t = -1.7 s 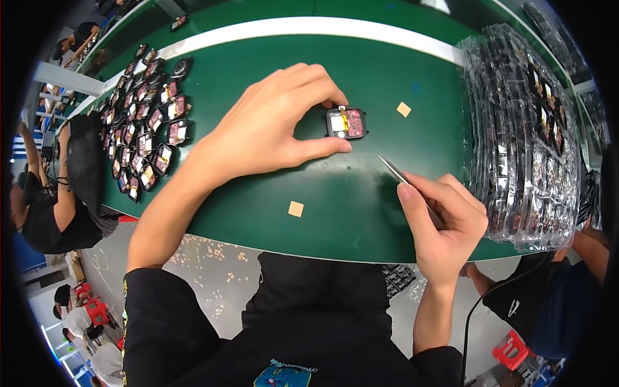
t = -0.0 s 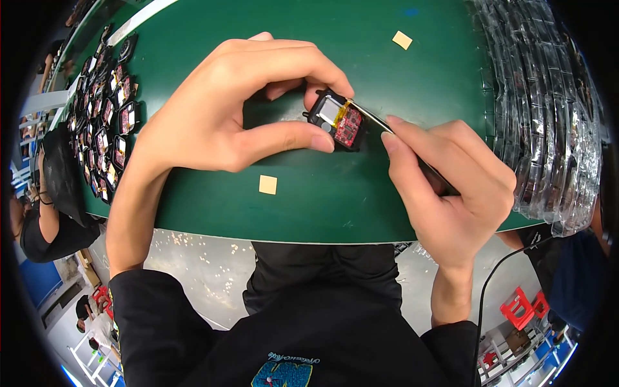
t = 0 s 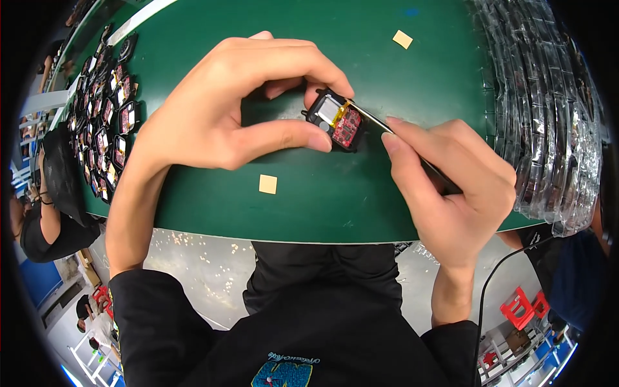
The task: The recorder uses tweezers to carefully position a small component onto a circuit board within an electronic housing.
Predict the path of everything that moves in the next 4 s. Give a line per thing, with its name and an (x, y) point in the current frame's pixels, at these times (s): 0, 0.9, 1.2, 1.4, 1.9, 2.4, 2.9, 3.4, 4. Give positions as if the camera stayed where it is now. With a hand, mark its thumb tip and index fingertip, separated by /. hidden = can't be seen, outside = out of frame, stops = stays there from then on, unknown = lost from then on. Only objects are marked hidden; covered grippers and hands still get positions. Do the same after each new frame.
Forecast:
metal tweezers: (389, 130) (382, 136) (384, 138) (382, 142) (415, 128) (409, 125) (410, 123) (403, 135) (401, 134)
black housing with red circuit board: outside outside outside outside outside outside outside outside (125, 11)
left hand: (307, 155)/(336, 95) (308, 161)/(336, 103) (306, 161)/(336, 108) (305, 162)/(334, 107) (315, 149)/(341, 100) unknown
right hand: (398, 143)/(395, 122) (390, 147)/(386, 130) (389, 146)/(387, 130) (388, 150)/(386, 136) (415, 133)/(418, 119) (402, 126)/(403, 111) (408, 126)/(408, 112) (396, 136)/(399, 122) (396, 135)/(399, 119)

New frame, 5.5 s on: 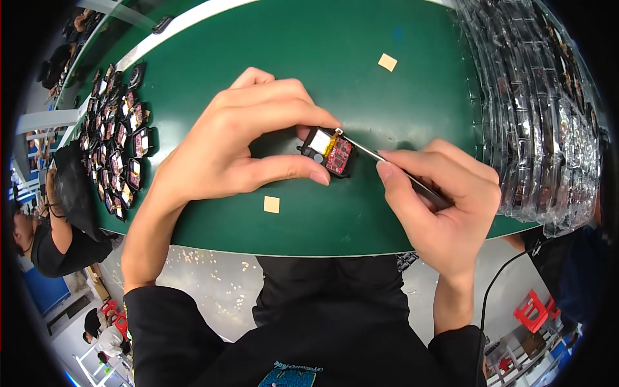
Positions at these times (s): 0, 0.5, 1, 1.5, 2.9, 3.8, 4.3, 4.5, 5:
metal tweezers: (387, 163) (384, 159) (380, 158) (378, 164) (385, 153) (398, 156) (388, 164) (395, 163) (408, 132)
black housing with red circuit board: (328, 151) (327, 147) (325, 149) (322, 154) (299, 27) hidden hidden hidden hidden
black housing with red circuit board: (162, 24) (162, 24) (162, 24) (162, 24) (162, 24) (162, 24) (177, 22) (271, 69) (378, 190)
left hand: (312, 187)/(330, 125) (309, 189)/(324, 119) (303, 190)/(322, 122) (299, 197)/(322, 129) (287, 75)/(287, 17) outside (184, 11)/(189, 7) (277, 45)/(285, 38) (307, 166)/(330, 110)
right hand: (389, 168)/(391, 154) (387, 165)/(384, 147) (384, 164)/(378, 144) (382, 169)/(375, 156) (375, 151)/(376, 135) (394, 154)/(395, 141) (381, 161)/(383, 146) (387, 163)/(392, 146) (401, 147)/(402, 129)

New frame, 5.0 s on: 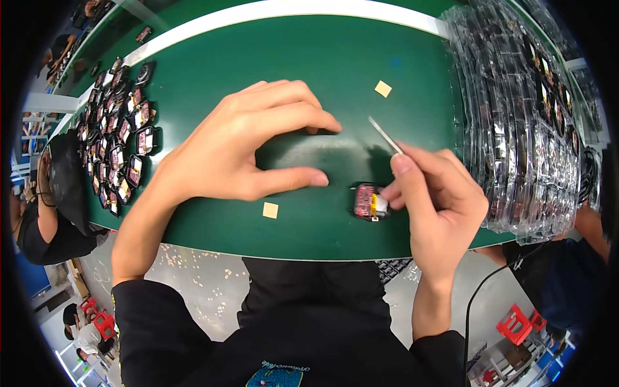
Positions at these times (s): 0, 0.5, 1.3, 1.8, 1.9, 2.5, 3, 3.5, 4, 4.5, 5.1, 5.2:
metal tweezers: (399, 151) (413, 146) (383, 174) (375, 173) (375, 173) (375, 171) (374, 176) (373, 180) (371, 182) (391, 158) (374, 150) (378, 152)
black housing with red circuit board: (370, 201) (373, 203) (329, 165) (328, 165) (329, 164) (332, 161) (324, 168) (325, 169) (324, 169) (323, 162) hidden hidden
left hand: (305, 177)/(331, 128) (340, 218)/(379, 187) (306, 195)/(335, 142) (306, 199)/(333, 140) (307, 201)/(337, 140) (311, 193)/(332, 137) (303, 205)/(330, 147) (304, 201)/(332, 149) (304, 196)/(327, 153) (308, 172)/(321, 134) (559, 72)/(553, 48) (558, 72)/(552, 49)
right hand: (392, 164)/(394, 148) (410, 162)/(416, 141) (386, 177)/(386, 166) (377, 178)/(377, 165) (376, 178)/(376, 166) (378, 179)/(377, 160) (377, 185)/(374, 171) (376, 187)/(373, 172) (373, 186)/(371, 173) (387, 156)/(389, 145) (383, 153)/(383, 143) (380, 154)/(379, 144)

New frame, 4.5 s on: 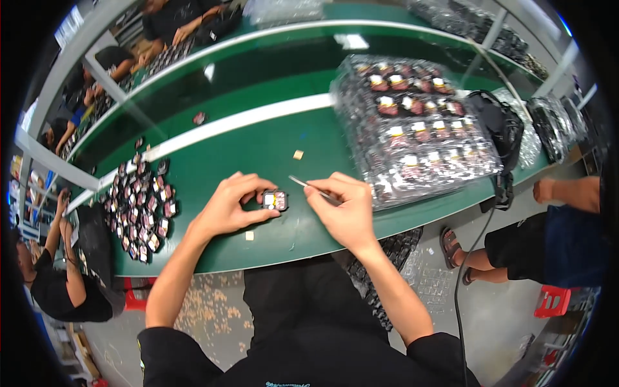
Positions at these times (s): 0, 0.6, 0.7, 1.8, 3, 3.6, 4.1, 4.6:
metal tweezers: (314, 190) (305, 189) (307, 190) (310, 198) (313, 198) (297, 202) stops
black housing with red circuit board: (274, 200) (417, 51) (419, 54) (445, 71) stops
black housing with red circuit board: (200, 118) (200, 118) (200, 118) (221, 104) (260, 198) (266, 200) stops
left hand: (273, 215)/(275, 190) (427, 69)/(422, 53) (429, 69)/(425, 53) (226, 116)/(230, 108) (259, 226)/(265, 194) (265, 230)/(268, 191) stops
right hand: (311, 189)/(311, 183) (310, 189)/(310, 184) (307, 190)/(308, 185) (303, 196)/(304, 189) (312, 203)/(313, 191) (301, 206)/(296, 199) (307, 202)/(300, 195) (302, 206)/(297, 194)

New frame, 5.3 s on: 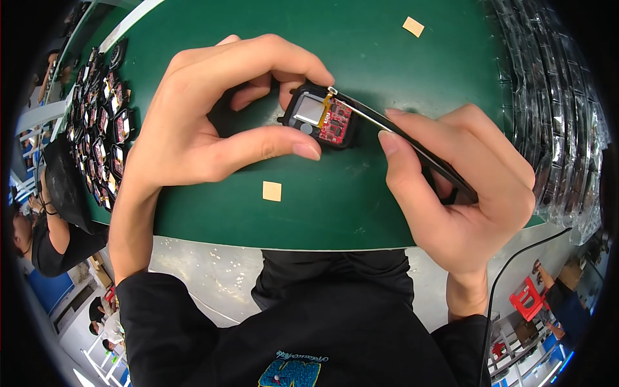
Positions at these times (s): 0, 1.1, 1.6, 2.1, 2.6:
metal tweezers: (395, 133) (383, 136) (381, 147) (412, 116) (382, 113)
black housing with red circuit board: (320, 115) (311, 127) (313, 135) (314, 107) hidden
left hand: (297, 168)/(310, 76) (295, 184)/(314, 95) (296, 188)/(306, 108) (301, 145)/(319, 77) unknown
right hand: (399, 141)/(400, 114) (392, 148)/(384, 129) (389, 156)/(381, 138) (409, 112)/(409, 98) (379, 115)/(377, 98)

